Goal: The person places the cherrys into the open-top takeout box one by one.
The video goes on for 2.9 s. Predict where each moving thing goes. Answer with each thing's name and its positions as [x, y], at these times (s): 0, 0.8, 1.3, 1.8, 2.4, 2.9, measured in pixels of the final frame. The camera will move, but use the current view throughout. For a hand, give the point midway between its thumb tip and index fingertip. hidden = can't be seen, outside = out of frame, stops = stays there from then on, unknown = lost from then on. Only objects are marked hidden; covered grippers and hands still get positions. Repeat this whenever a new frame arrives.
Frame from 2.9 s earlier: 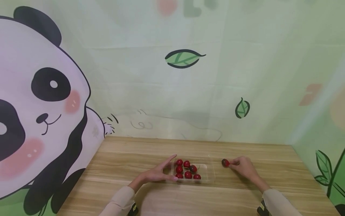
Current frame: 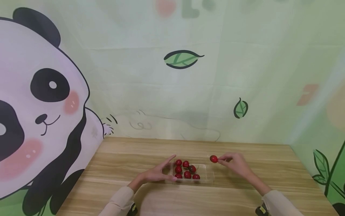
red cherry: [213, 159] [204, 163] [199, 168] [195, 170] [193, 171] [192, 171]
right hand: [212, 157] [204, 159] [198, 163] [195, 165] [193, 167] [192, 167]

